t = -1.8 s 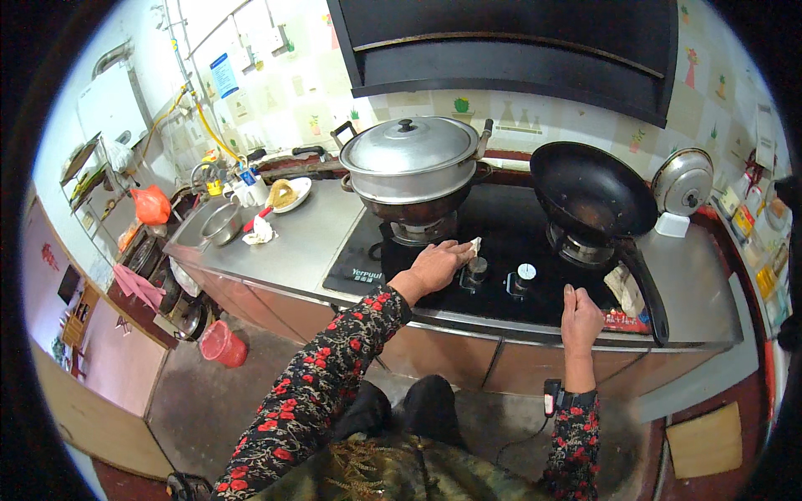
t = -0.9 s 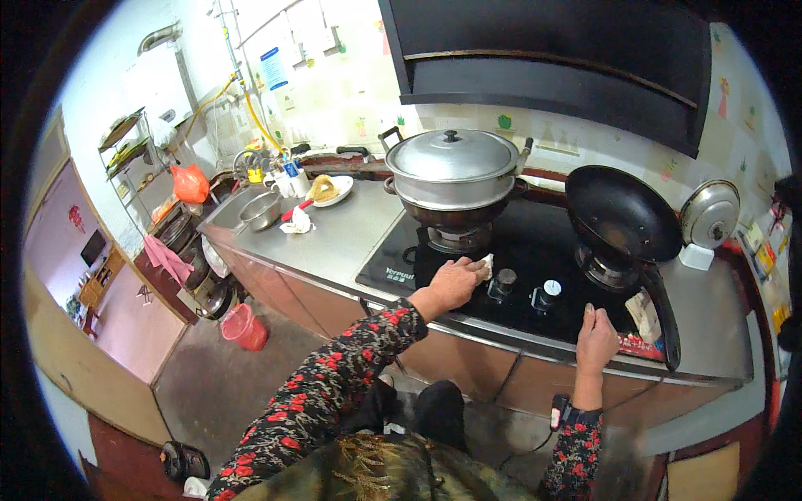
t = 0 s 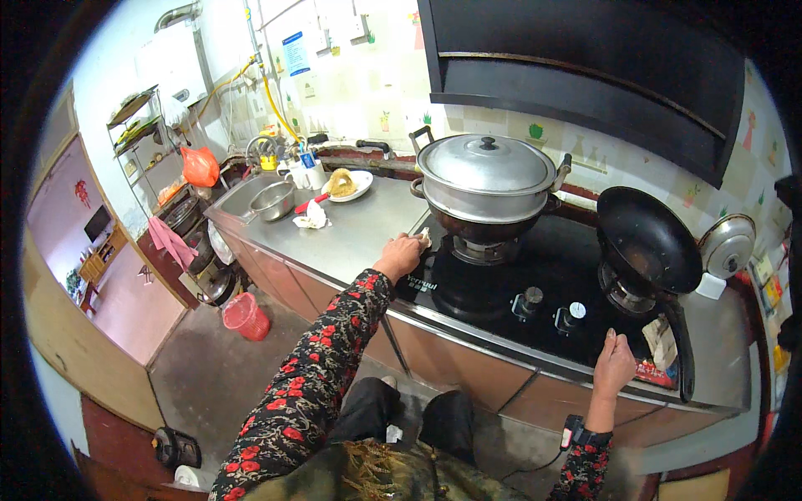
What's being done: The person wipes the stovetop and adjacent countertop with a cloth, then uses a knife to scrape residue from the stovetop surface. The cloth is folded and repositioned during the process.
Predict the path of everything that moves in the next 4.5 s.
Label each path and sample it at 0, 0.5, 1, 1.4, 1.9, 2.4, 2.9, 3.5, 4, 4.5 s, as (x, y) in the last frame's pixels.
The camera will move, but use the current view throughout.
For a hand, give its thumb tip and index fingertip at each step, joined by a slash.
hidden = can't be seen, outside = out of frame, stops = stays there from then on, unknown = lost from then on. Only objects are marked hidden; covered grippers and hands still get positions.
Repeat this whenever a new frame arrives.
small stained white cloth: (425, 237) (438, 249) (430, 220) (422, 227) (386, 273) (409, 241) (380, 278) (427, 301) (410, 298) (471, 324)
left hand: (415, 253)/(425, 244) (430, 261)/(439, 252) (419, 235)/(432, 228) (412, 241)/(423, 231) (368, 289)/(387, 274) (397, 255)/(415, 244) (364, 294)/(381, 281) (404, 327)/(421, 309) (397, 317)/(408, 302) (459, 342)/(472, 327)

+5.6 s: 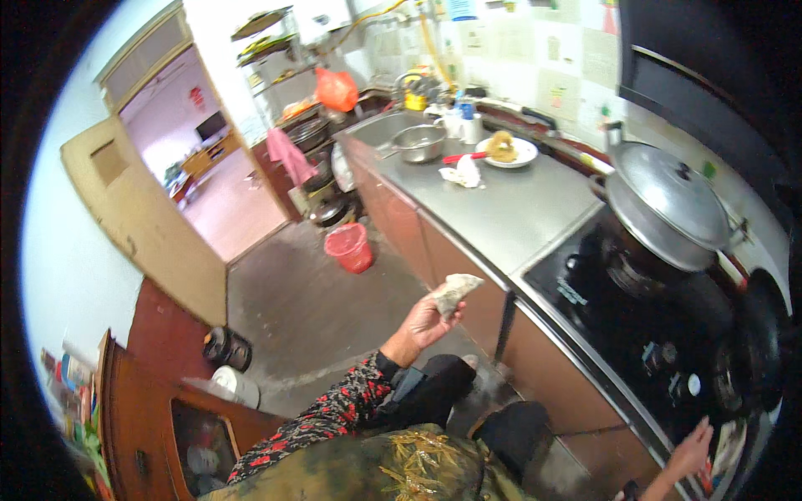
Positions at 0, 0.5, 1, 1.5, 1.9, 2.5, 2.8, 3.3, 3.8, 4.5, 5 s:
small stained white cloth: (455, 292) (448, 323) (454, 324) (473, 335) (477, 341) (482, 349) (511, 367) (544, 412) (578, 444) (580, 454) (606, 446)
left hand: (446, 289)/(462, 284) (436, 320)/(449, 315) (440, 319)/(455, 316) (449, 316)/(477, 326) (453, 316)/(479, 330) (462, 332)/(484, 337) (494, 356)/(515, 354) (465, 388)/(466, 384) (341, 431)/(343, 423) (359, 418)/(354, 419) (442, 381)/(426, 381)

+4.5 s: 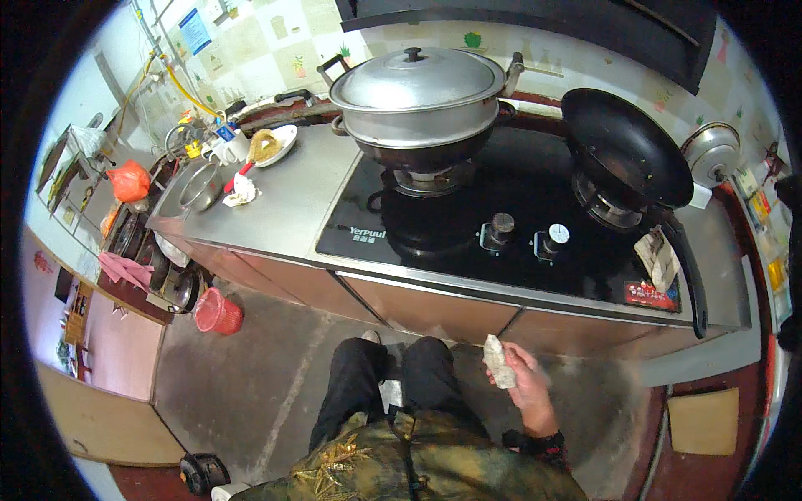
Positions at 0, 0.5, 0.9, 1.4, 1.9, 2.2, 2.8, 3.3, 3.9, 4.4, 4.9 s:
small stained white cloth: (499, 362) (512, 343) (487, 303) (463, 282) (500, 288) (517, 290) (579, 297) (639, 333) (666, 339) (678, 315) (648, 332)
left hand: (314, 452)/(312, 456) (340, 378)/(331, 386) (364, 368)/(353, 376) (364, 367)/(354, 375) (363, 368)/(354, 376) (363, 368)/(353, 377) (362, 367)/(351, 376) stops
right hand: (507, 353)/(497, 344) (510, 339)/(511, 327) (485, 306)/(483, 290) (475, 289)/(470, 281) (513, 297)/(511, 290) (530, 299)/(529, 294) (592, 305)/(590, 302) (652, 326)/(644, 323) (670, 332)/(673, 330) (680, 315)/(686, 313) (656, 327)/(657, 321)

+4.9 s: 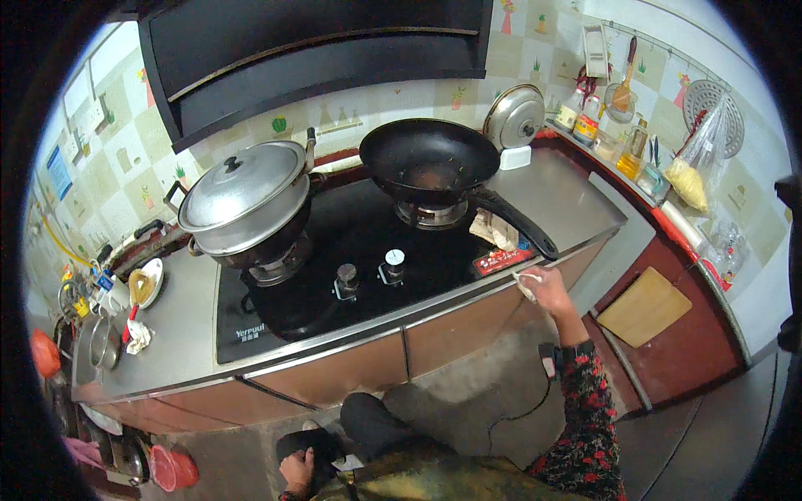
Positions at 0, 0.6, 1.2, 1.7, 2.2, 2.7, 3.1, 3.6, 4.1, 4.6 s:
small stained white cloth: (525, 286) (540, 271) (555, 254) (522, 267) (540, 283) (532, 264) (521, 284) (525, 264) (459, 311) (384, 327)
left hand: (310, 449)/(305, 461) (224, 331)/(226, 351) (231, 315)/(229, 337) (233, 315)/(231, 334) (235, 315)/(233, 335) (232, 317)/(231, 336) (233, 316)/(232, 336) (233, 317)/(231, 335) (238, 315)/(237, 333) (240, 313)/(240, 333)
right hand: (529, 277)/(528, 272) (543, 261)/(543, 260) (555, 252)/(556, 248) (527, 270)/(527, 267) (541, 271)/(536, 271) (535, 262)/(538, 258) (525, 271)/(526, 270) (526, 267)/(530, 258) (467, 295)/(451, 299) (393, 326)/(380, 310)

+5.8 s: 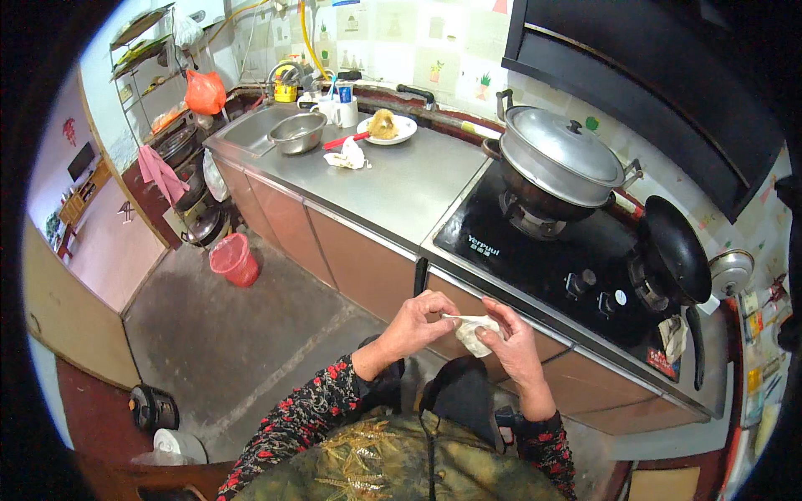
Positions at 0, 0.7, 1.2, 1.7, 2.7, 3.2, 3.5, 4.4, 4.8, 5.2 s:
small stained white cloth: (475, 333) (472, 331) (460, 340) (471, 323) (452, 336) (447, 317) (451, 313) (405, 270) (440, 197) (461, 205)
left hand: (454, 323)/(455, 318) (450, 325)/(452, 320) (450, 335)/(458, 313) (433, 312)/(430, 303) (438, 320)/(438, 311) (446, 332)/(444, 298) (443, 319)/(449, 299) (406, 272)/(411, 265) (439, 202)/(433, 194) (456, 206)/(453, 202)
right hand: (479, 330)/(485, 305) (493, 320)/(491, 305) (473, 333)/(471, 327) (485, 320)/(482, 313) (455, 336)/(455, 328) (454, 325)/(449, 318) (458, 317)/(452, 306) (484, 279)/(477, 266) (516, 277)/(518, 274) (506, 281)/(511, 277)

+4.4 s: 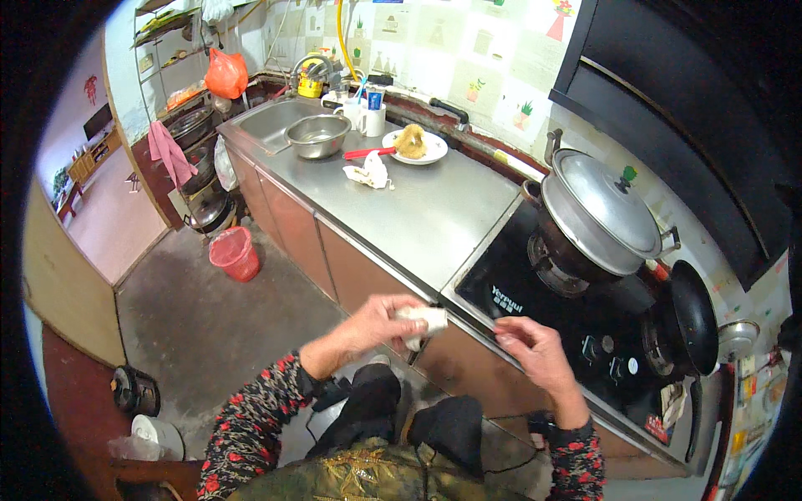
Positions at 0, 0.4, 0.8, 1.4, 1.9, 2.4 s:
small stained white cloth: (422, 322) (468, 232) (489, 243) (503, 211) (491, 239) (459, 239)
left hand: (424, 326)/(429, 315) (465, 242)/(459, 232) (480, 245)/(477, 240) (495, 221)/(494, 218) (482, 236)/(482, 233) (447, 239)/(459, 231)
right hand: (504, 340)/(499, 324) (534, 335)/(537, 331) (524, 338)/(529, 334) (517, 340)/(526, 336) (525, 331)/(532, 329) (526, 327)/(533, 329)

